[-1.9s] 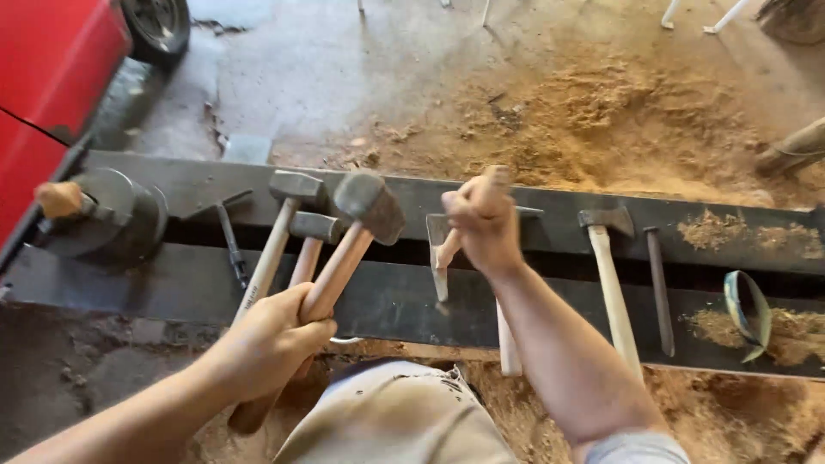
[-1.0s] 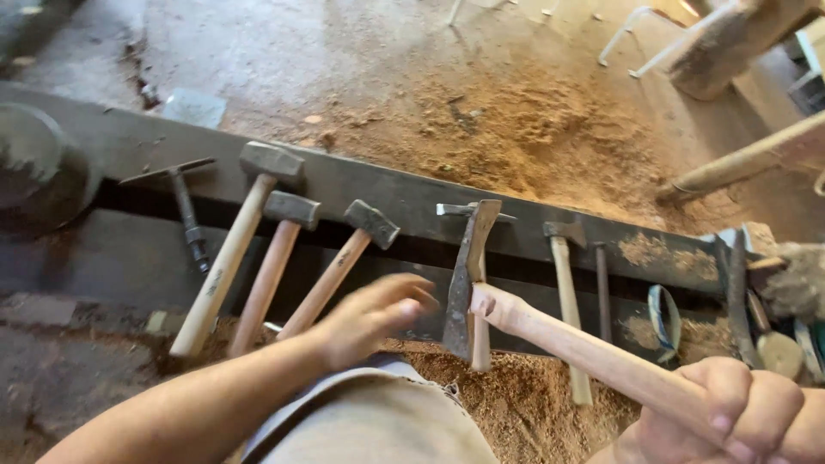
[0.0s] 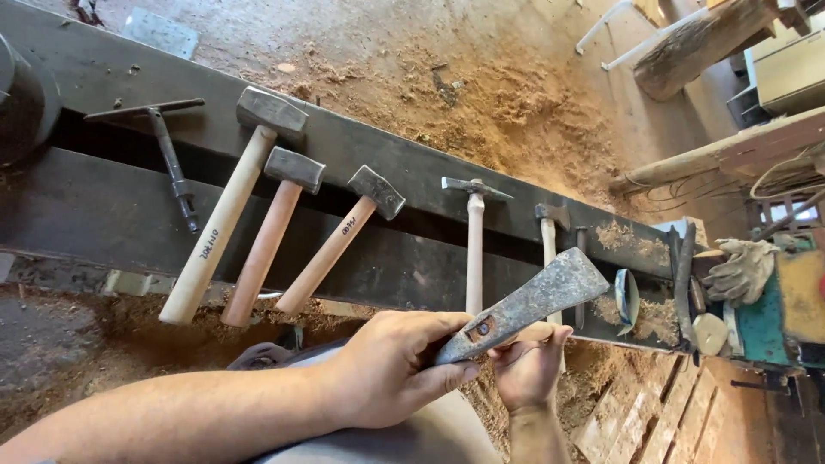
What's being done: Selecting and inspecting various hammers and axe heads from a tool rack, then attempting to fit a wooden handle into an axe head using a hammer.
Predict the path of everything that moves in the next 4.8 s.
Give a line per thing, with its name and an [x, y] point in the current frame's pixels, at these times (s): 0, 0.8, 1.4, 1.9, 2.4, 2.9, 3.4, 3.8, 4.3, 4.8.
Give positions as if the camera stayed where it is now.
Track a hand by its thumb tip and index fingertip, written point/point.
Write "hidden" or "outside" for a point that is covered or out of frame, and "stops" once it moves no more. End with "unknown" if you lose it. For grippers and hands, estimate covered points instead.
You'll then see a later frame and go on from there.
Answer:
small sledgehammer with marked wooden handle: [347, 232] [347, 232] [347, 232] [347, 232] [347, 232] [351, 233] [349, 235] [353, 233] [346, 265] [347, 274]
long wooden handle: [528, 335] [590, 373] [593, 402] [592, 389] [586, 358] [543, 220] [503, 189] [521, 189] stops
metal pick-axe head: [516, 311] [435, 296] [440, 292] [445, 307] [468, 335] [452, 244] [454, 216] [471, 214] [484, 225] [493, 235]
left hand: [478, 371]/[490, 343] [440, 346]/[443, 346] [440, 363]/[441, 348] [432, 370]/[439, 365] [403, 285]/[419, 318] [339, 312]/[333, 273] [336, 288]/[326, 242] [354, 290]/[346, 263] [343, 338]/[343, 315] [343, 348]/[343, 328]
right hand: [567, 330]/[523, 321] [733, 424]/[763, 424] [661, 454]/[710, 449] [711, 426]/[695, 399] [713, 404]/[694, 361] [548, 192]/[555, 211] [490, 164]/[496, 180] [516, 160]/[517, 180] [496, 164]/[501, 179] [496, 166]/[503, 184]

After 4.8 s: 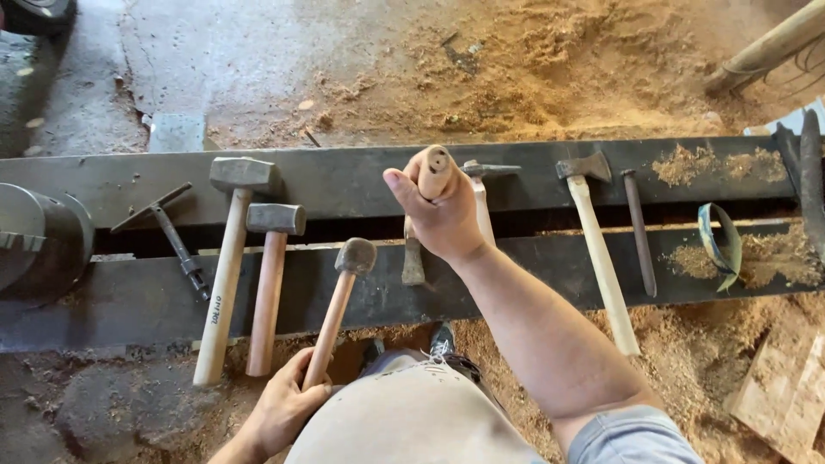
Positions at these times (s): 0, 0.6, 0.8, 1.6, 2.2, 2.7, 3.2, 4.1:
small sledgehammer with marked wooden handle: [336, 307] [331, 305] [337, 321] [324, 336] [320, 356] [340, 359] [336, 381] [310, 371]
long wooden handle: [432, 180] [429, 189] [422, 190] [411, 217] [424, 268] [430, 281] [414, 297] [400, 271]
metal pick-axe head: [412, 250] [396, 244] [388, 246] [373, 272] [376, 312] [369, 314] [365, 336] [360, 307]
left hand: [331, 386]/[334, 363] [322, 386]/[329, 357] [320, 398]/[333, 368] [320, 386]/[319, 382] [322, 408]/[313, 398] [316, 416]/[314, 406] [308, 422]/[294, 415] [293, 421]/[294, 412]
right hand: [389, 174]/[408, 189] [391, 175]/[408, 185] [384, 177]/[402, 184] [375, 210]/[395, 199] [381, 263]/[409, 275] [382, 273]/[407, 282] [369, 271]/[395, 294] [390, 260]/[375, 243]

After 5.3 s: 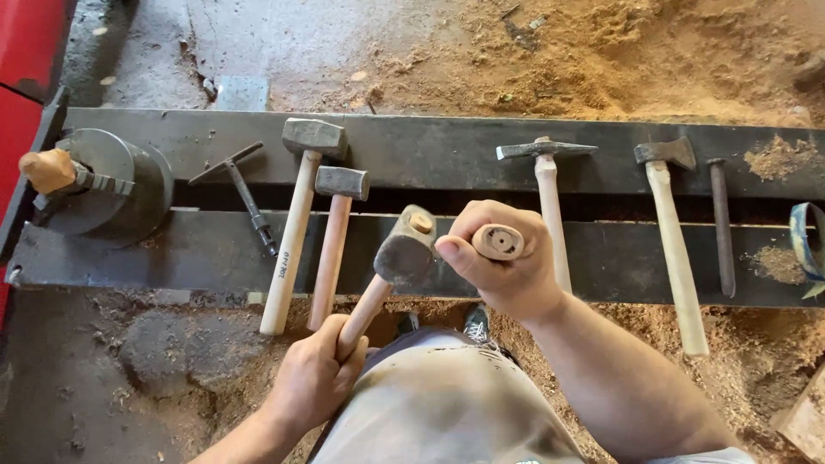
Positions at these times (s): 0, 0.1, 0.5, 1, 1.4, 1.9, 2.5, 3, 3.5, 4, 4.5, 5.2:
small sledgehammer with marked wooden handle: [373, 299] [371, 303] [375, 310] [371, 301] [375, 296] [372, 300] [365, 289] [382, 273] [272, 297] stops
long wooden handle: [496, 244] [495, 247] [495, 259] [522, 228] [504, 246] [497, 246] [516, 248] [638, 263] [568, 286] [529, 299] [469, 358] [488, 339]
metal pick-axe head: hidden hidden hidden [442, 230] [442, 223] [440, 227] [438, 233] [482, 226] [379, 277] [355, 252] [364, 308] [336, 279]
left hand: [362, 346]/[355, 337] [358, 348]/[353, 336] [359, 355]/[351, 349] [354, 370]/[343, 364] [352, 356]/[346, 354] [354, 347]/[349, 333] [349, 340]/[338, 337] [372, 306]/[364, 289] [419, 300]/[428, 321] [377, 297]/[379, 301] [370, 362]/[368, 355] [346, 336]/[347, 331]
right hand: [441, 242]/[451, 256] [440, 246]/[448, 259] [445, 243]/[459, 265] [460, 246]/[482, 252] [458, 246]/[468, 256] [469, 244]/[481, 266] [525, 243]/[524, 255] outside unknown

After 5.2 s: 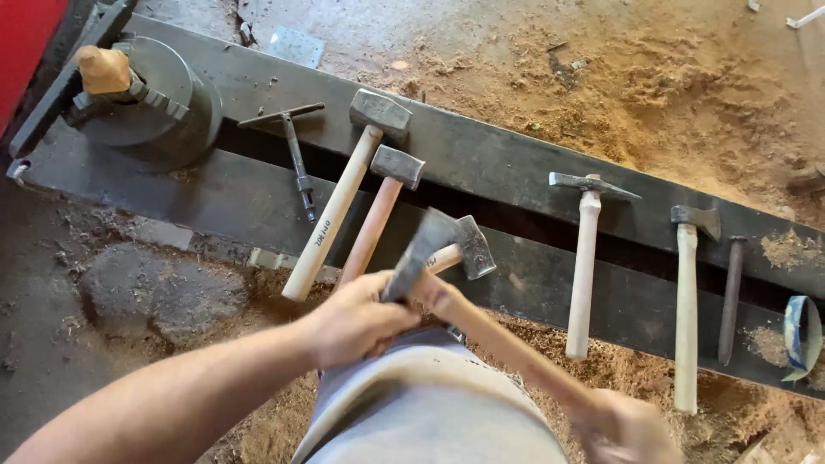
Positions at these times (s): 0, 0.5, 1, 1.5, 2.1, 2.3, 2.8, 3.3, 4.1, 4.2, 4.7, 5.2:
small sledgehammer with marked wooden handle: [436, 262] [436, 262] [465, 262] [490, 285] [469, 270] [469, 285] [487, 303] [457, 301] [425, 337] [413, 338] [392, 330] [448, 297]
long wooden handle: [516, 354] [607, 386] [671, 301] [659, 280] [682, 295] [695, 312] [692, 315] [686, 290] [607, 275] [593, 291] [581, 255] [630, 256]
metal pick-axe head: [416, 262] [498, 324] [537, 282] [518, 272] [520, 253] [482, 220] [479, 239] [507, 262] [485, 244] [489, 237] [477, 267] hidden
left hand: [416, 321]/[417, 316] [503, 309]/[495, 323] [416, 298]/[414, 288] [437, 316]/[427, 311] [421, 303]/[416, 311] [428, 300]/[418, 294] [441, 312]/[439, 304] [419, 334]/[406, 329] [402, 360]/[394, 348] [391, 364]/[384, 353] [372, 363]/[371, 347] [421, 327]/[414, 313]
right hand: [565, 450]/[562, 444] outside [703, 300]/[715, 304] [650, 264]/[636, 280] [691, 291]/[678, 307] [711, 322]/[710, 347] [699, 314]/[683, 336] [746, 291]/[715, 313] [569, 285]/[573, 258] [545, 314]/[543, 288] [538, 256]/[549, 250] [584, 243]/[589, 249]

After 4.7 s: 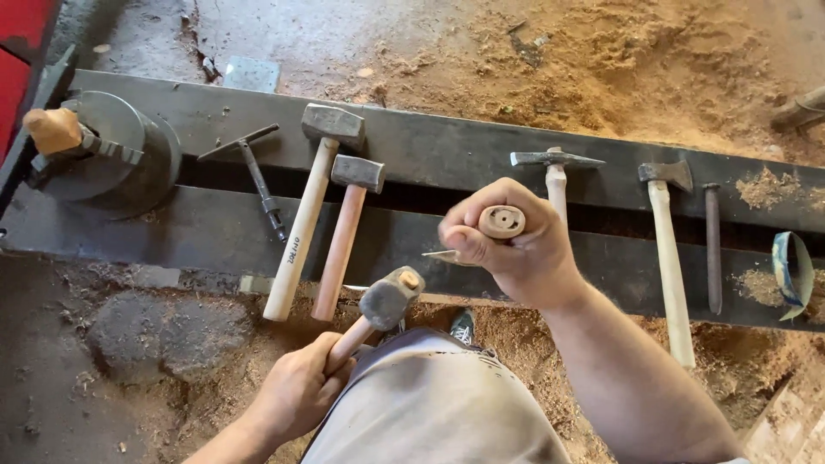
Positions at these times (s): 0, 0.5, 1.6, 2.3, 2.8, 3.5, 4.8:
small sledgehammer with marked wooden handle: [358, 333] [398, 291] [388, 298] [391, 265] [367, 277] stops
long wooden handle: [494, 228] [535, 222] [568, 203] [616, 232] [488, 300] [334, 230] [412, 323]
metal pick-axe head: [446, 256] hidden [486, 229] [486, 229] [486, 229] [481, 228] [525, 274]
left hand: [348, 368]/[346, 353] [388, 325]/[380, 313] [385, 336]/[378, 329] [392, 291]/[391, 258] [460, 274]/[482, 284] [350, 263]/[361, 232] [404, 345]/[410, 299]
right hand: [453, 236]/[464, 229] [486, 216]/[499, 221] [542, 178]/[549, 189] [613, 203]/[617, 231] [554, 421]/[540, 400] [465, 267]/[482, 227] [532, 281]/[513, 252]

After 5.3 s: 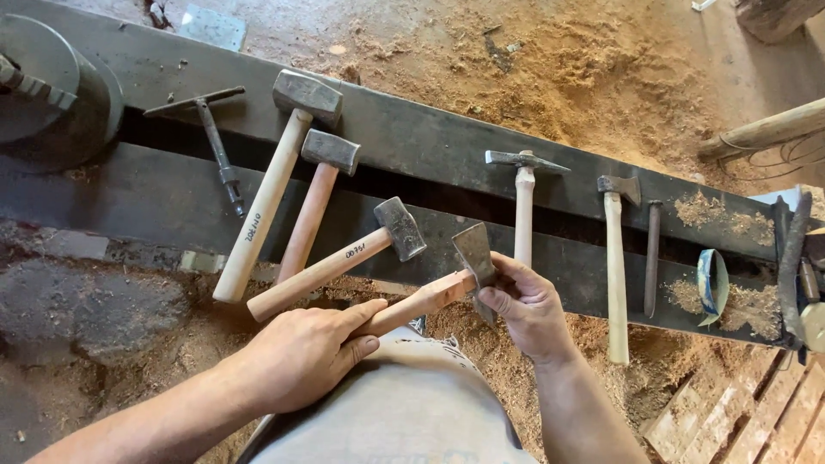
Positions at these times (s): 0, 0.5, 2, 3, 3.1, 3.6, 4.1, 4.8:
long wooden handle: [380, 322] [387, 319] [469, 328] [495, 348] [496, 349] [498, 348] [504, 348] [408, 344]
metal pick-axe head: [477, 268] [475, 258] [481, 187] [477, 201] [477, 202] [478, 202] [477, 209] [503, 202]
left hand: [376, 342]/[385, 305] [378, 342]/[389, 323] [470, 247]/[482, 278] [475, 262]/[487, 289] [476, 263]/[487, 290] [478, 264]/[493, 293] [480, 267]/[494, 294] [464, 306]/[489, 314]
right hand: [486, 298]/[482, 257] [487, 302]/[490, 255] [503, 191]/[466, 184] [498, 202]/[460, 197] [499, 202]/[461, 197] [500, 204]/[463, 199] [500, 210]/[463, 205] [531, 207]/[511, 196]

